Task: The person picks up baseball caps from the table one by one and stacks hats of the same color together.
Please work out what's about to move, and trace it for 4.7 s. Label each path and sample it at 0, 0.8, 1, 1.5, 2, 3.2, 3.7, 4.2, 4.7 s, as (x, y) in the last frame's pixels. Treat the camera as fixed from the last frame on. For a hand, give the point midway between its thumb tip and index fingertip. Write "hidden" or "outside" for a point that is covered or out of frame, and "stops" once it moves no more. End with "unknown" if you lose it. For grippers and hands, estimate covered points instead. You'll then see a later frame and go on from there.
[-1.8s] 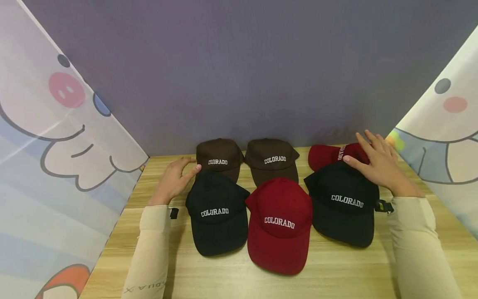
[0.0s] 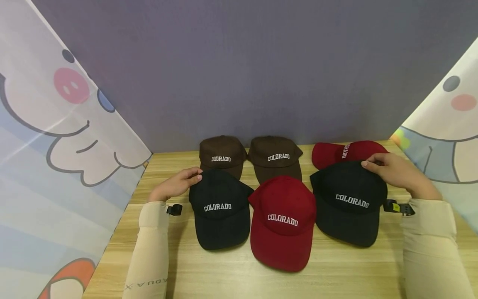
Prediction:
black COLORADO baseball cap: (349, 203) (351, 197) (352, 195) (356, 192) (359, 188) (355, 183) (348, 185) (341, 187) (335, 187)
right hand: (369, 166) (376, 164) (378, 163) (382, 159) (387, 153) (396, 143) (386, 146) (377, 148) (371, 148)

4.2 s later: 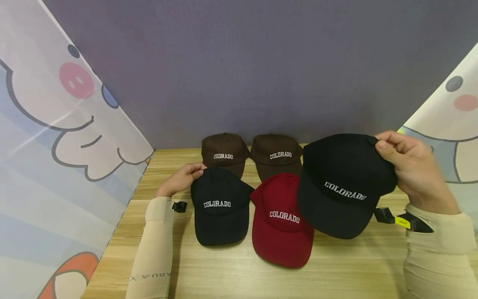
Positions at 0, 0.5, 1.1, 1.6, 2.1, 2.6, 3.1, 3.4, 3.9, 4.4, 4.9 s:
black COLORADO baseball cap: (344, 184) (337, 185) (333, 185) (328, 184) (323, 185) (320, 186) (317, 187) (313, 189) (307, 194) (301, 196) (290, 197)
right hand: (380, 146) (375, 147) (370, 146) (366, 147) (360, 148) (356, 148) (352, 149) (347, 150) (337, 155) (327, 157) (313, 156)

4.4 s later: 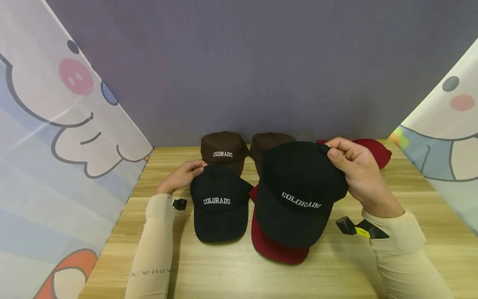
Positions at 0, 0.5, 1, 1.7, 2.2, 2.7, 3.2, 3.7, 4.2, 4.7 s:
black COLORADO baseball cap: (300, 193) (289, 194) (275, 194) (258, 197) (250, 199) (245, 198) (239, 200) (231, 202) (224, 206) (217, 207)
left hand: (203, 172) (203, 172) (202, 172) (201, 169) (199, 169) (197, 167) (194, 167) stops
right hand: (327, 154) (312, 153) (290, 154) (267, 157) (254, 161) (249, 160) (240, 162) (230, 166) (219, 171) (211, 173)

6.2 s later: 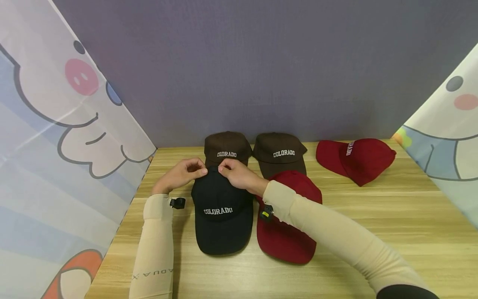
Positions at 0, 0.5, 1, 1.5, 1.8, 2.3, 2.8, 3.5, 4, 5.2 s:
right hand: (216, 172) (219, 173) (215, 179) (220, 178) (220, 178) (220, 180) (219, 183) (219, 185) (224, 187) (292, 166)

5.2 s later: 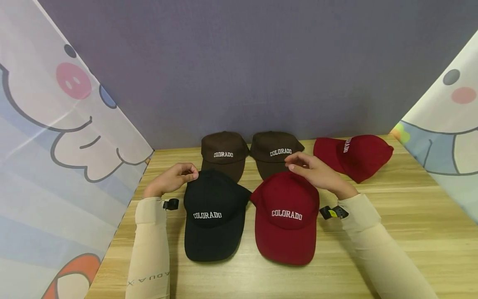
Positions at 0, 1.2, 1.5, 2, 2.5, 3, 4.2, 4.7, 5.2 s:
red COLORADO baseball cap: (285, 218) (285, 218) (285, 218) (285, 218) (285, 218) (295, 221) (300, 233) stops
left hand: (193, 180) (218, 173) (231, 171) (256, 185) (269, 192) (272, 190) (271, 198) stops
right hand: (288, 165) (345, 142) (368, 138) (391, 143) unknown

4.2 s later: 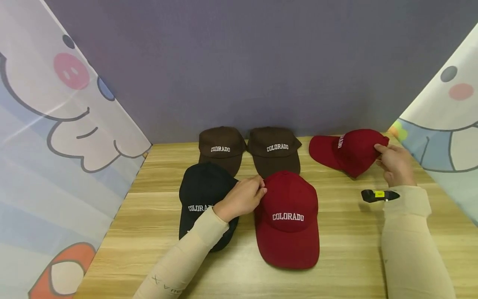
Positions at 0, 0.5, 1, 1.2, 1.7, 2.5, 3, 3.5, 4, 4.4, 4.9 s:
red COLORADO baseball cap: (351, 151) (353, 151) (354, 150) (355, 150) (358, 148) (364, 145) (361, 145) (352, 149) (338, 160) (332, 166) (331, 168)
left hand: (265, 192) (266, 193) (266, 192) (266, 192) (265, 190) (260, 188) (255, 194) (255, 194) (254, 192) stops

